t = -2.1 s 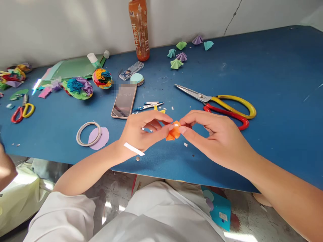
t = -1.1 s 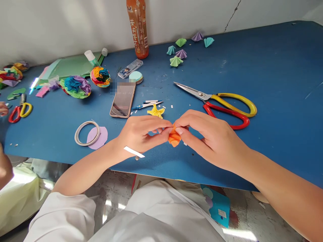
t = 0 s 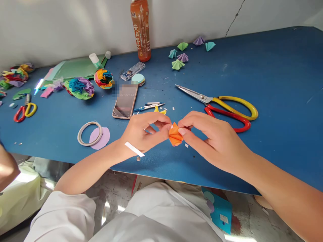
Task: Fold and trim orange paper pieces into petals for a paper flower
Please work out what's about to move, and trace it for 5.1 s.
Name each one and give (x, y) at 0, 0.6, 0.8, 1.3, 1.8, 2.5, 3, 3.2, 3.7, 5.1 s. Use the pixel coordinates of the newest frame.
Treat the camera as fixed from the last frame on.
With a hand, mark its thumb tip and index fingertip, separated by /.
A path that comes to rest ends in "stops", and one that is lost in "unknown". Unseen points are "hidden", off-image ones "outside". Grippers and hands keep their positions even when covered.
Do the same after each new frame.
orange folded paper piece: (175, 135) (178, 127) (177, 128) (176, 127) (177, 129) (174, 132) (176, 136) stops
left hand: (171, 127)/(169, 128) (159, 116)/(164, 116) (160, 118)/(166, 117) (153, 118)/(166, 119) (174, 126)/(174, 125) (172, 127)/(175, 127) (177, 132)/(177, 130) (178, 131)/(177, 130) (178, 130)/(176, 130) (181, 135)/(175, 133)
right hand: (180, 130)/(178, 134) (182, 119)/(180, 123) (180, 119)/(179, 123) (180, 120)/(178, 123) (180, 120)/(177, 123) (181, 126)/(180, 127) (180, 127)/(179, 128) (181, 127)/(179, 127) (180, 125)/(178, 124) (178, 128)/(175, 134)

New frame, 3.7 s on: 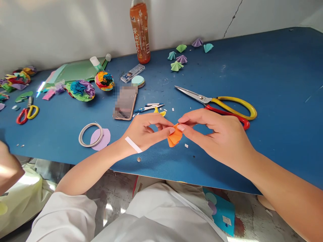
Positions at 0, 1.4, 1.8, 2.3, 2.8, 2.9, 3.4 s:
orange folded paper piece: (175, 136) (173, 137) (173, 122) (174, 123) (174, 127) stops
left hand: (177, 130)/(175, 130) (180, 135)/(174, 133) (174, 121)/(167, 115) (170, 125)/(174, 122) (174, 125)/(173, 118) (175, 125)/(171, 118) (171, 130)/(175, 123)
right hand: (179, 125)/(177, 125) (177, 129)/(174, 134) (176, 132)/(174, 113) (177, 130)/(175, 116) (180, 123)/(176, 125) stops

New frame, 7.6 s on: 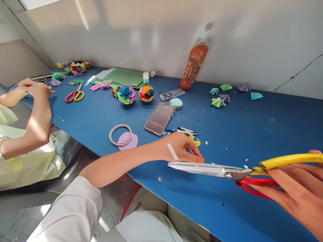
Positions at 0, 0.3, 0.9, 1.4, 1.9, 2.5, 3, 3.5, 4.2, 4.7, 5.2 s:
orange folded paper piece: (200, 161) (191, 153) (209, 171) (211, 173) (210, 169) (210, 170) (210, 170) (208, 167) (219, 178) (216, 176) (210, 171)
large scissors with red and yellow handles: (250, 175) (263, 165) (274, 151) (277, 155) (271, 154) (267, 154) (263, 155) (266, 155) (269, 156) (265, 155) (266, 155)
left hand: (204, 160)/(200, 161) (195, 148)/(196, 151) (212, 167)/(209, 169) (215, 173)/(213, 169) (214, 168)/(211, 166) (214, 169)/(211, 167) (213, 170)/(210, 168) (214, 161)/(209, 161) (224, 173)/(219, 173) (223, 174)/(220, 174) (214, 169)/(211, 168)
right hand: (253, 169)/(269, 180) (258, 167)/(277, 169) (266, 157)/(289, 145) (262, 162)/(298, 149) (262, 163)/(293, 147) (261, 167)/(289, 149) (256, 165)/(282, 151) (263, 163)/(289, 152) (276, 165)/(290, 153) (269, 161)/(283, 154) (276, 165)/(287, 152)

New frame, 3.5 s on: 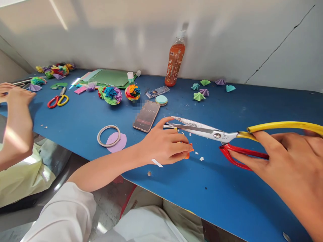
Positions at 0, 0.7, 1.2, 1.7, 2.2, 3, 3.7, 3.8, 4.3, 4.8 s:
orange folded paper piece: (188, 155) (196, 163) (194, 161) (191, 158) (187, 153) (187, 153) (187, 153) (188, 153) (189, 153) hidden
left hand: (192, 149)/(189, 150) (199, 158)/(197, 159) (199, 158)/(198, 159) (194, 156)/(192, 155) (187, 150)/(180, 152) (182, 147)/(178, 149) (188, 153)/(185, 154) (188, 152)/(185, 154) (187, 152)/(182, 153) (182, 149)/(176, 154)
right hand: (233, 145)/(251, 134) (242, 146)/(252, 134) (238, 143)/(249, 136) (242, 146)/(250, 134) (239, 145)/(245, 137) (238, 147)/(249, 135) (238, 156)/(247, 136) (238, 154)/(247, 136) (236, 148)/(249, 136) (238, 149)/(245, 135)

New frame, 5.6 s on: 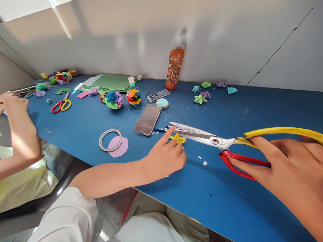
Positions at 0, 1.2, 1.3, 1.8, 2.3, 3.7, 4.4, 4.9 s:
orange folded paper piece: hidden hidden hidden hidden (204, 177) (203, 207) (205, 200) (208, 200)
left hand: (178, 148)/(175, 154) (184, 153)/(178, 159) (184, 154)/(178, 160) (191, 161)/(185, 163) (204, 172)/(203, 174) (206, 199)/(203, 201) (210, 206)/(204, 201) (211, 195)/(212, 197)
right hand: (236, 154)/(247, 139) (241, 156)/(248, 137) (241, 156)/(248, 138) (237, 157)/(248, 139) (244, 154)/(249, 141) (232, 147)/(226, 146) (205, 163)/(199, 163) (220, 159)/(216, 162)

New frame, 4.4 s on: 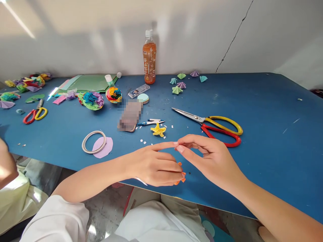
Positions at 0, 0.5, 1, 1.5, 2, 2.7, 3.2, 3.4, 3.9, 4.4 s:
orange folded paper piece: (180, 176) (179, 175) (179, 171) (178, 179) (173, 183) (171, 187) (173, 187) (176, 177) (177, 163) (174, 162)
left hand: (183, 180)/(180, 177) (182, 170)/(183, 172) (182, 174)/(184, 166) (181, 182)/(176, 168) (180, 192)/(174, 171) (179, 192)/(177, 177) (180, 190)/(180, 183) (180, 179)/(181, 179) (181, 170)/(181, 169) (177, 160)/(175, 155)
right hand: (176, 144)/(173, 146) (188, 138)/(186, 142) (196, 162)/(186, 164) (202, 175)/(187, 177) (202, 178)/(186, 186) (203, 182)/(185, 188) (190, 169)/(184, 173) (185, 155)/(186, 158) (182, 156)/(183, 163) (179, 155)/(179, 161)

